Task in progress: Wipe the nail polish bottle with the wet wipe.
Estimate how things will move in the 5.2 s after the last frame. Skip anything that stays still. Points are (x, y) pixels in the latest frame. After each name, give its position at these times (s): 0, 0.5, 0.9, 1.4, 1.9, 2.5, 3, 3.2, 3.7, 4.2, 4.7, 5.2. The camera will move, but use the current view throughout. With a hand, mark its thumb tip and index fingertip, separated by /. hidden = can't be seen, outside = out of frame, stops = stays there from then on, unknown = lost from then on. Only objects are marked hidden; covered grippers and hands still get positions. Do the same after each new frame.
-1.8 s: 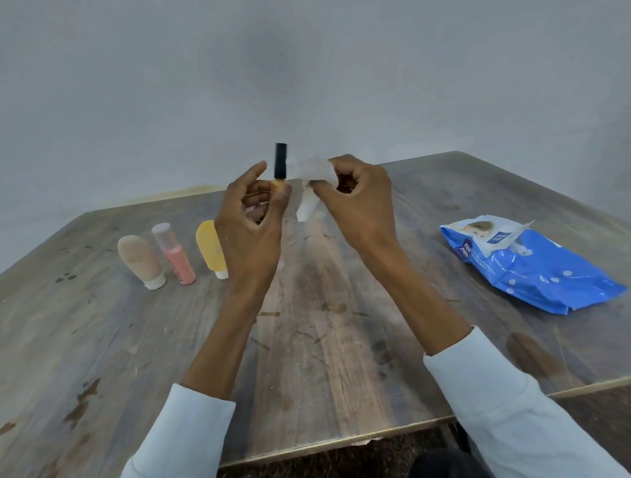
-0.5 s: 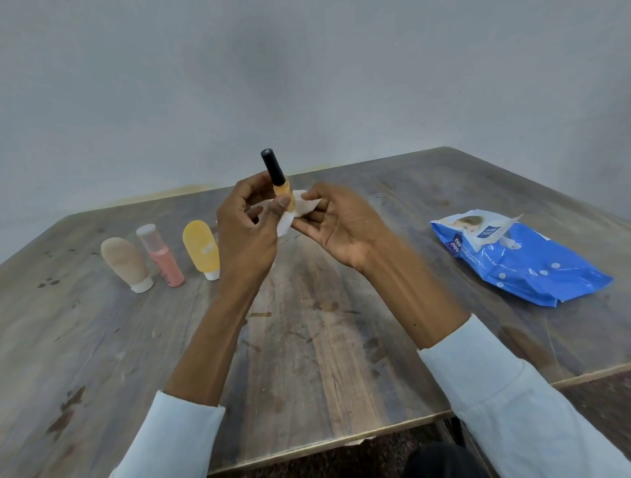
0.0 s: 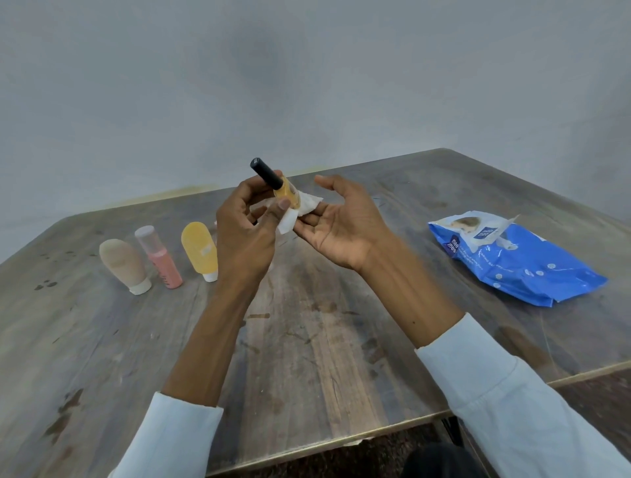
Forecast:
orange nail polish bottle with black cap: (280, 186) (289, 200) (288, 199) (267, 193) (283, 192) (291, 195) (268, 191) (276, 192) (285, 193) (282, 197) (294, 214) (303, 225)
white wet wipe: (301, 207) (292, 227) (303, 195) (290, 204) (292, 218) (303, 219) (279, 180) (280, 180) (294, 178) (295, 183) (302, 177) (325, 208)
left hand: (284, 198)/(278, 177) (289, 212)/(286, 187) (292, 209)/(285, 187) (281, 198)/(262, 185) (280, 201)/(276, 185) (289, 207)/(286, 187) (277, 192)/(261, 183) (286, 192)/(259, 176) (294, 195)/(265, 173) (293, 195)/(270, 188) (305, 211)/(296, 212) (312, 227)/(301, 221)
right hand: (309, 186)/(287, 200) (302, 177)/(295, 215) (318, 155)/(289, 216) (313, 155)/(294, 213) (313, 185)/(283, 203) (320, 190)/(295, 204) (290, 163)/(285, 219) (289, 162)/(283, 220) (303, 154)/(269, 204) (312, 144)/(278, 196) (315, 153)/(313, 199) (333, 197)/(322, 206)

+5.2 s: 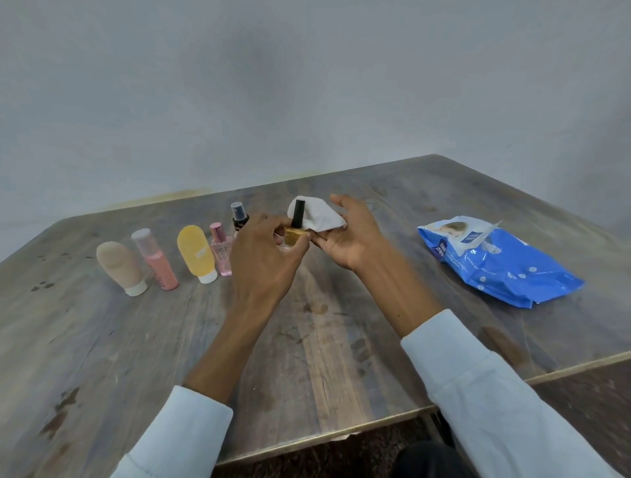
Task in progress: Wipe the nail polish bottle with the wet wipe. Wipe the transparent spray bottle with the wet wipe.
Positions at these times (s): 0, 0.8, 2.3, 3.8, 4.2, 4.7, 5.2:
orange nail polish bottle with black cap: (296, 229) (319, 247) hidden hidden hidden hidden hidden
white wet wipe: (317, 213) (344, 199) (274, 205) (256, 230) (263, 227) (269, 224) (269, 223)
transparent spray bottle with black nozzle: (240, 218) (240, 218) (242, 248) (262, 269) (260, 263) stops
left hand: (304, 231)/(293, 225) (323, 250)/(320, 239) (226, 213)/(238, 202) (244, 217)/(243, 210) stops
right hand: (325, 202)/(315, 210) (356, 188)/(349, 193) (283, 206)/(274, 203) (247, 237)/(256, 221) (256, 230)/(264, 231) (254, 229)/(263, 222) (253, 231)/(269, 228)

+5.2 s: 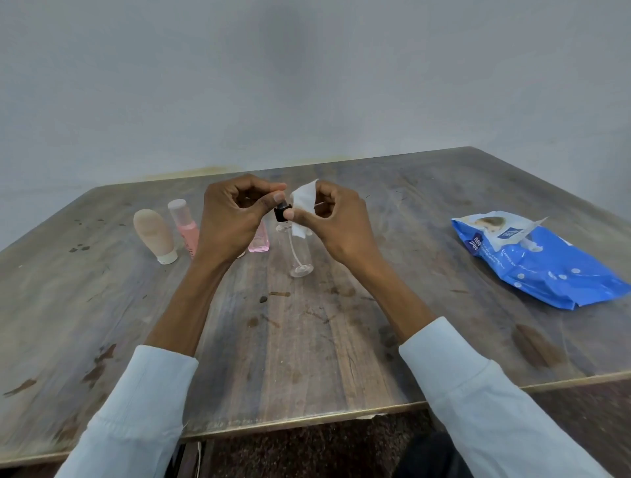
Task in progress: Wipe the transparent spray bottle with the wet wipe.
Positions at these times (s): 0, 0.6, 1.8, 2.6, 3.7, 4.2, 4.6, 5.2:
white wet wipe: (304, 202) (319, 194) (291, 211) (309, 211) (288, 208) (292, 213) (311, 198) (306, 209)
transparent spray bottle with black nozzle: (293, 240) (287, 241) (280, 243) (277, 241) (280, 241) (297, 244) (297, 241) (292, 245)
left hand: (280, 194)/(278, 190) (277, 194)/(280, 190) (269, 201)/(274, 192) (264, 202)/(274, 195) (263, 205)/(272, 196) (271, 207)/(279, 198) stops
right hand: (288, 209)/(303, 208) (319, 188)/(324, 183) (295, 213)/(299, 203) (295, 203)/(307, 204) (282, 215)/(287, 210) (288, 218)/(292, 209) (305, 205)/(310, 197) (300, 218)/(308, 214)

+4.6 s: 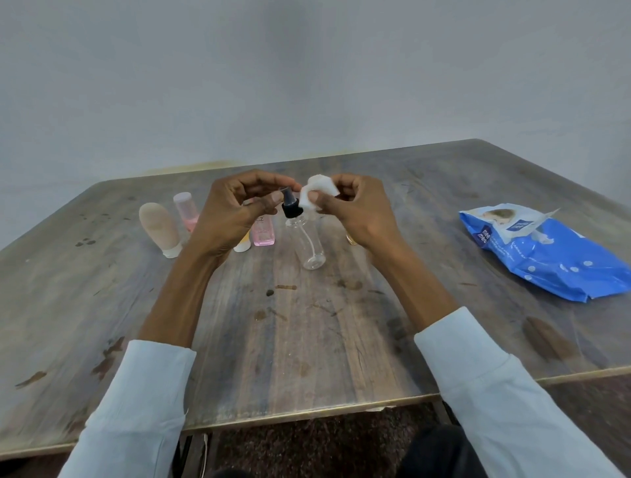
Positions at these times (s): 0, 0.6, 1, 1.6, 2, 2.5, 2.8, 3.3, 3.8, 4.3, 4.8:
white wet wipe: (317, 190) (312, 201) (294, 203) (295, 206) (292, 205) (299, 205) (316, 198) (313, 195) (306, 191) (298, 186) (292, 189)
transparent spray bottle with black nozzle: (304, 234) (299, 238) (295, 242) (294, 244) (296, 244) (304, 237) (303, 232) stops
left hand: (278, 196)/(286, 186) (275, 198)/(284, 186) (279, 201)/(281, 193) (279, 202)/(280, 190) (279, 202)/(275, 191) (289, 199)/(283, 190) (284, 187)/(283, 185) (283, 180)/(288, 188) (282, 180)/(288, 185) (255, 161)/(281, 181) (264, 194)/(283, 180)
right hand: (312, 197)/(317, 190) (306, 211)/(314, 207) (291, 216)/(296, 203) (292, 217)/(296, 207) (290, 217)/(293, 206) (290, 218)/(297, 209) (308, 207)/(315, 199) (305, 206)/(313, 195) (300, 200)/(307, 193) (294, 194)/(301, 187) (293, 191)/(298, 191)

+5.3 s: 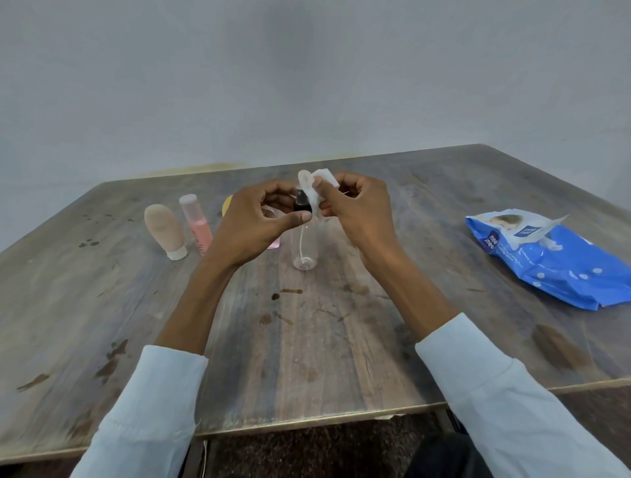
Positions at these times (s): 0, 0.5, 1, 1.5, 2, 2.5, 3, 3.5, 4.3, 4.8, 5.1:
white wet wipe: (315, 185) (307, 187) (280, 211) (290, 205) (289, 224) (284, 225) (287, 223) (292, 211) (304, 214) (289, 210) (283, 206)
transparent spray bottle with black nozzle: (304, 234) (288, 214) (260, 193) (257, 185) (266, 191) (258, 192) (271, 194) (269, 195) (275, 192) (281, 202) (282, 215)
left hand: (308, 214)/(301, 194) (276, 185)/(277, 158) (250, 164)/(229, 151) (236, 156)/(211, 153) (252, 166)/(237, 140) (243, 169)/(237, 142) (255, 186)/(252, 149) (251, 181)/(248, 148) (257, 170)/(240, 157) (267, 177)/(258, 152) (265, 177)/(267, 153)
right hand: (319, 179)/(318, 188) (316, 187)/(312, 179) (285, 212)/(282, 205) (291, 216)/(289, 209) (288, 222)/(290, 217) (289, 222)/(291, 215) (292, 216)/(296, 211) (299, 206)/(301, 204) (309, 207)/(313, 207) (293, 205)/(296, 201) (291, 197)/(294, 194)

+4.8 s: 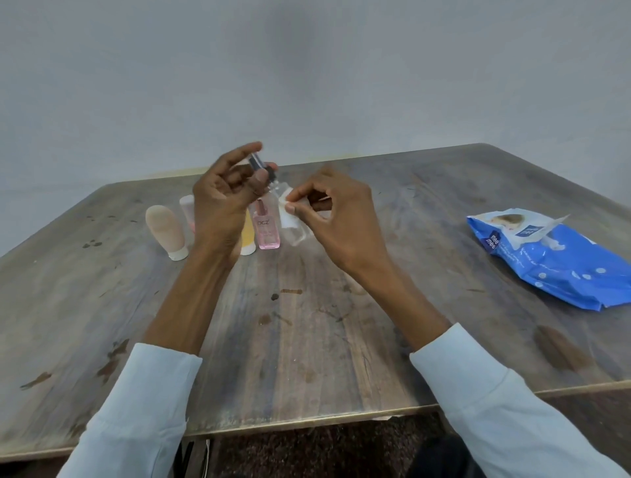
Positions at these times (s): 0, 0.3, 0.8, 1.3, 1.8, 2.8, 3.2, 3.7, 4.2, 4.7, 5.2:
white wet wipe: (288, 210) (282, 206) (291, 197) (300, 195) (297, 203) (323, 199) (322, 198) (320, 200) (321, 198) (329, 191) (319, 203)
transparent spray bottle with black nozzle: (281, 202) (281, 215) (278, 208) (304, 209) (275, 180) (285, 179) stops
left hand: (266, 178)/(258, 152) (264, 177)/(266, 154) (263, 178)/(262, 146) (276, 171)/(275, 147) (234, 159)/(220, 146) (247, 173)/(249, 146) (246, 170)/(244, 158) stops
right hand: (292, 205)/(295, 202) (290, 198)/(293, 194) (295, 194)/(297, 191) (310, 190)/(292, 189) (311, 207)/(305, 201) (332, 186)/(328, 190) (328, 184)/(331, 186) (327, 186)/(332, 186) (329, 182)/(332, 183) (335, 177)/(337, 178) (325, 191)/(328, 190)

